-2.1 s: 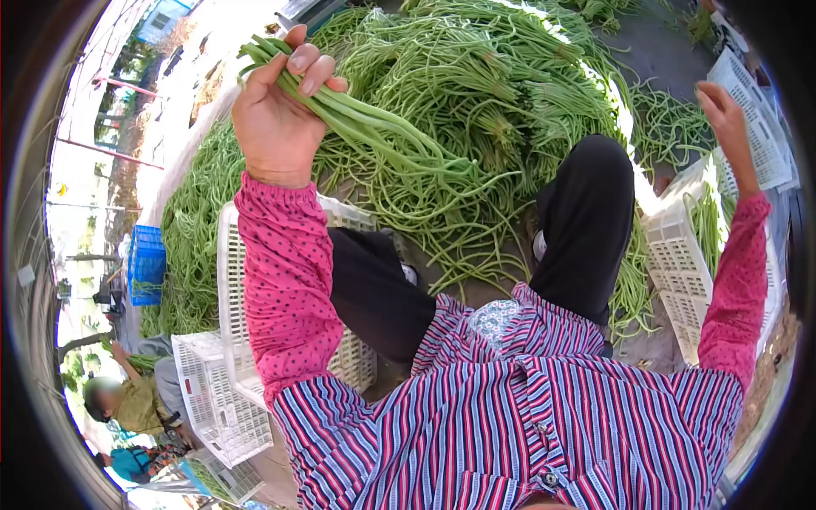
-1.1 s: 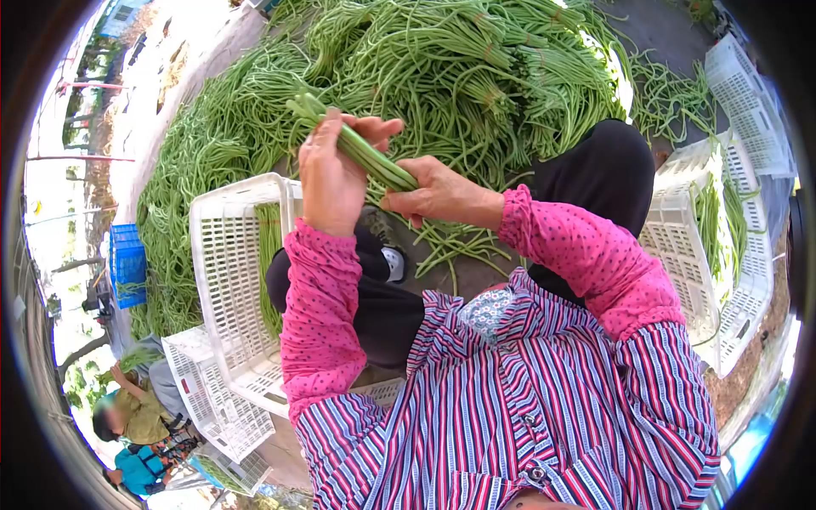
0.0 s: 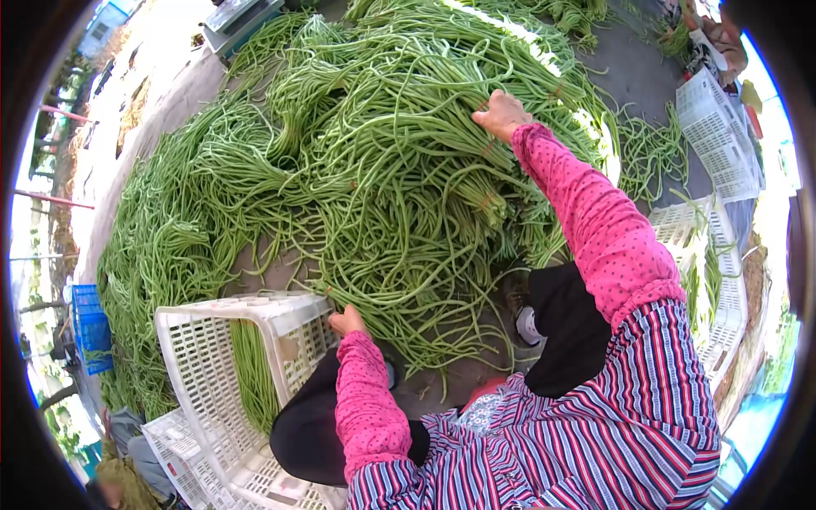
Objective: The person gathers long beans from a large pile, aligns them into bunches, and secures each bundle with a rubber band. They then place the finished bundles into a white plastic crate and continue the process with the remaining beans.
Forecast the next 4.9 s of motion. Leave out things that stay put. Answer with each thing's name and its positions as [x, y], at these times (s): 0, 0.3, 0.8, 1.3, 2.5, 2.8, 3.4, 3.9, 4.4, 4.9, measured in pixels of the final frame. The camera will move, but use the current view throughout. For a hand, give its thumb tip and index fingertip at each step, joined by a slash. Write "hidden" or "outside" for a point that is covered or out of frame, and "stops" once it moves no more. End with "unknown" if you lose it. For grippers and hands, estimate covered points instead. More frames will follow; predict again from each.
small bunch of green long beans: [389, 325] [391, 320] [390, 306] hidden hidden hidden hidden hidden hidden hidden
long bean bundle with red rubber band: [440, 127] [429, 118] [397, 95] [487, 399] [354, 283] [376, 295] [374, 307] [327, 284] [309, 280] [284, 309]
handful of pale loose long beans: hidden hidden hidden hidden hidden hidden hidden [415, 265] [386, 347] [539, 221]
left hand: [347, 308]/[340, 314] [359, 308]/[353, 312] [359, 281]/[354, 279] [381, 357]/[324, 327] [299, 251]/[352, 230] [312, 235]/[365, 224] [307, 251]/[348, 226] [244, 244]/[290, 216] [212, 259]/[260, 231] [166, 297]/[192, 257]
right hand: [478, 114]/[495, 100] [468, 117]/[485, 100] [400, 87]/[385, 103] [488, 360]/[478, 387] [390, 275]/[409, 272] [386, 257]/[399, 257] [391, 286]/[392, 288] [368, 301]/[390, 283] [398, 358]/[406, 344] [609, 101]/[610, 137]

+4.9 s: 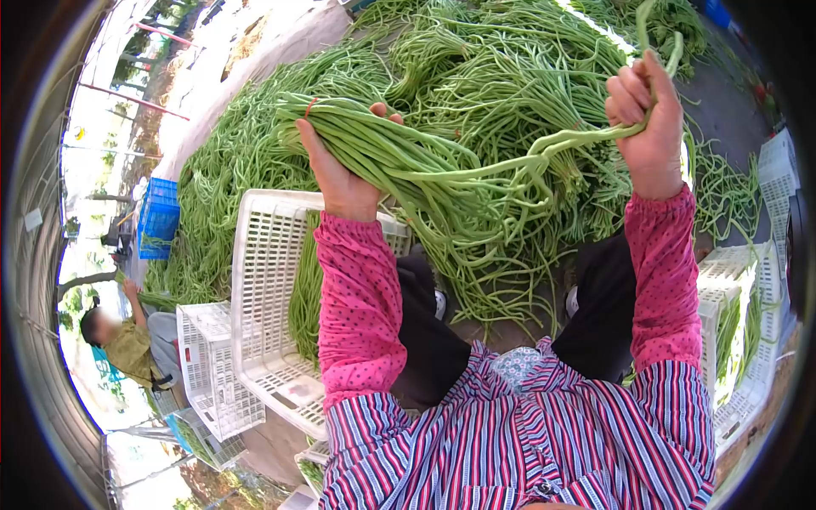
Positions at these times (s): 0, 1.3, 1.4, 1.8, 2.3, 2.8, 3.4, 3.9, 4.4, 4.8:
long bean bundle with red rubber band: [395, 159] [428, 157] [431, 158] [414, 168] [369, 183] [386, 224] [439, 174] [449, 178] [451, 180] [422, 156]
handful of pale loose long beans: [599, 135] [480, 198] [491, 205] [515, 245] [657, 163] [486, 208] [528, 166] [499, 177] [520, 190] [566, 180]
left hand: [302, 123]/[340, 97] [365, 117]/[407, 110] [368, 117]/[410, 111] [331, 132]/[373, 120] [266, 140]/[303, 120] [279, 162]/[308, 179] [381, 119]/[400, 116] [406, 122]/[424, 118] [393, 120]/[420, 118] [320, 123]/[343, 113]
right hand: [644, 57]/[647, 82] [471, 205]/[473, 206] [480, 211]/[481, 213] [508, 257]/[513, 262] [678, 96]/[655, 98] [459, 244]/[433, 226] [495, 177]/[490, 169] [476, 183]/[479, 169] [492, 190]/[493, 206] [554, 173]/[558, 200]

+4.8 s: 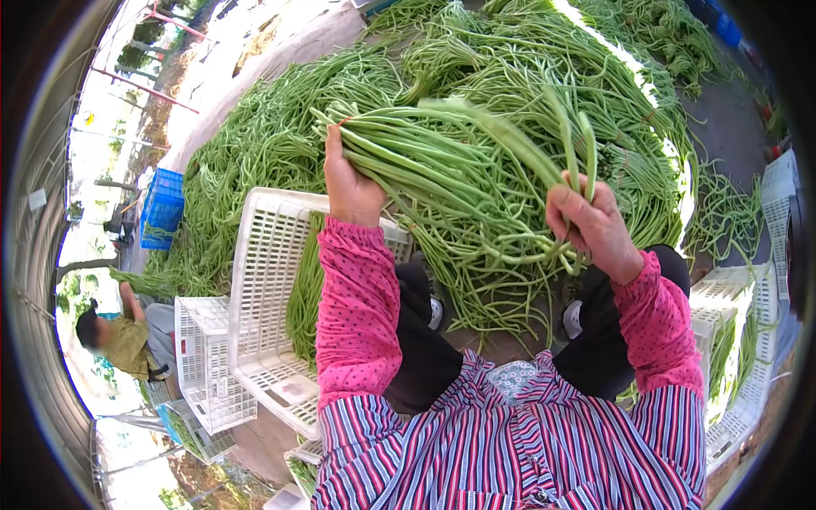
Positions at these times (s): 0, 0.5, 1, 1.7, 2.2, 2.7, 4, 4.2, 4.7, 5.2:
long bean bundle with red rubber band: [427, 166] [466, 171] [458, 185] [445, 175] [457, 191] [422, 175] [462, 167] [449, 168] [430, 188] [448, 185]
handful of pale loose long beans: [567, 198] [504, 174] [501, 190] [533, 178] [528, 184] [556, 174] [549, 158] [567, 155] [542, 182] [529, 173]
left hand: [328, 127]/[351, 118] [417, 117]/[453, 112] [404, 130]/[433, 128] [374, 122]/[442, 117] [398, 124]/[444, 128] [335, 126]/[393, 111] [388, 112]/[458, 103] [356, 118]/[426, 100] [323, 130]/[395, 107] [383, 116]/[442, 114]
right hand: [556, 190]/[558, 217] [484, 173]/[484, 166] [485, 201]/[478, 200] [506, 194]/[500, 182] [498, 200]/[505, 198] [526, 181]/[524, 181] [518, 161]/[510, 156] [536, 153]/[532, 150] [506, 201]/[502, 195] [498, 188]/[496, 189]

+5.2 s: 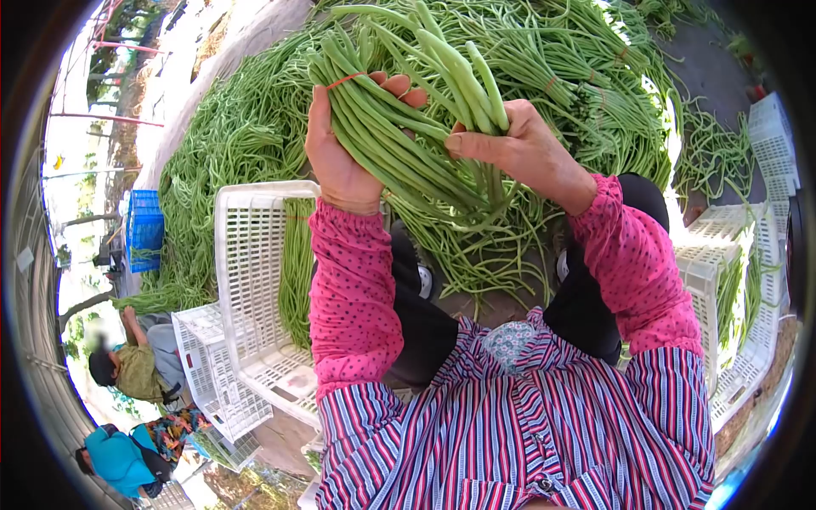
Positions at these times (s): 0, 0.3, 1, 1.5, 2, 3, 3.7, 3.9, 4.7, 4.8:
long bean bundle with red rubber band: [395, 150] [395, 152] [422, 152] [381, 144] [385, 127] [508, 131] [427, 127] [425, 119] [378, 122] [380, 125]
handful of pale loose long beans: [487, 121] [482, 133] [509, 160] [662, 245] hidden hidden hidden hidden hidden hidden
left hand: [313, 90]/[375, 74] [309, 95]/[356, 80] [336, 101]/[368, 93] [253, 128]/[264, 116] [229, 102]/[250, 90] unknown
right hand: [453, 144]/[451, 146] [450, 158]/[447, 162] [485, 178]/[491, 191] [651, 232]/[637, 239] unknown

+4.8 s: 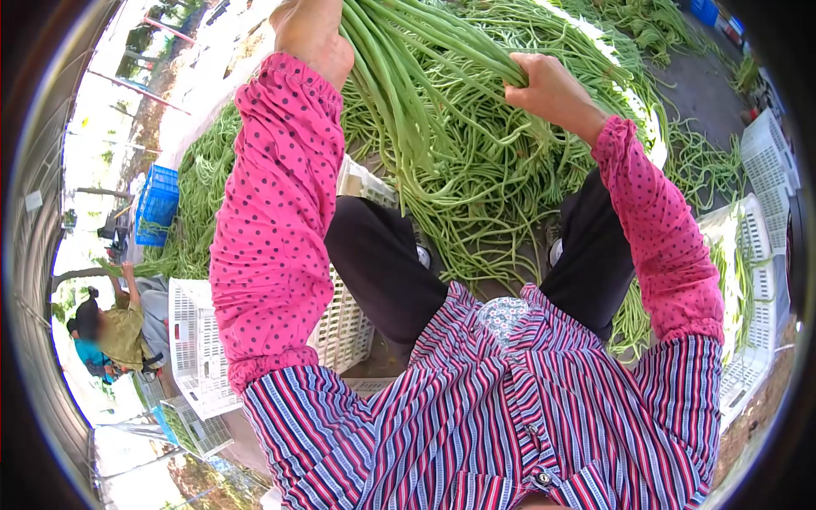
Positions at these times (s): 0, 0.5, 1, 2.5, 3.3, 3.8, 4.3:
long bean bundle with red rubber band: [402, 64] [402, 68] [423, 65] [380, 88] [375, 79] [385, 74] [438, 96]
few curved pale long beans: hidden hidden hidden [420, 74] [522, 89] [438, 115] [515, 146]
left hand: outside outside outside [312, 12]/[320, 14] [278, 28]/[302, 26] [294, 21]/[322, 18] [366, 41]/[381, 48]
right hand: [506, 88]/[509, 81] [511, 82]/[517, 42] [456, 66]/[442, 36] [431, 71]/[429, 84] [476, 94]/[465, 122] [420, 109]/[420, 107] [482, 143]/[477, 172]

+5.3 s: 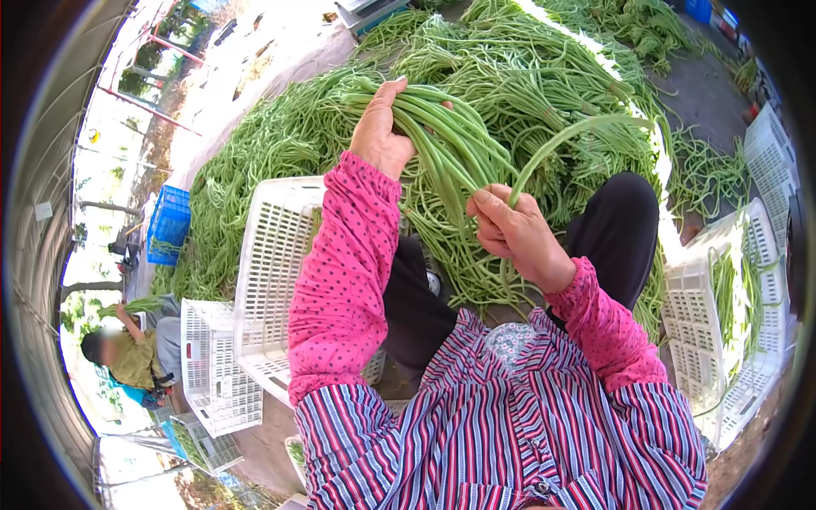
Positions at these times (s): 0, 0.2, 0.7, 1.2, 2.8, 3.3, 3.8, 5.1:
long bean bundle with red rubber band: [446, 134] [456, 141] [361, 110] [349, 118] hidden hidden [501, 119] [337, 270]
few curved pale long beans: [516, 194] [530, 210] [703, 230] hidden hidden hidden hidden hidden
left hand: [402, 77]/[410, 84] [411, 80]/[416, 87] [301, 59]/[317, 58] [286, 51]/[299, 43] unknown
right hand: [482, 192]/[474, 215] [496, 205]/[490, 227] [725, 160]/[712, 172] unknown

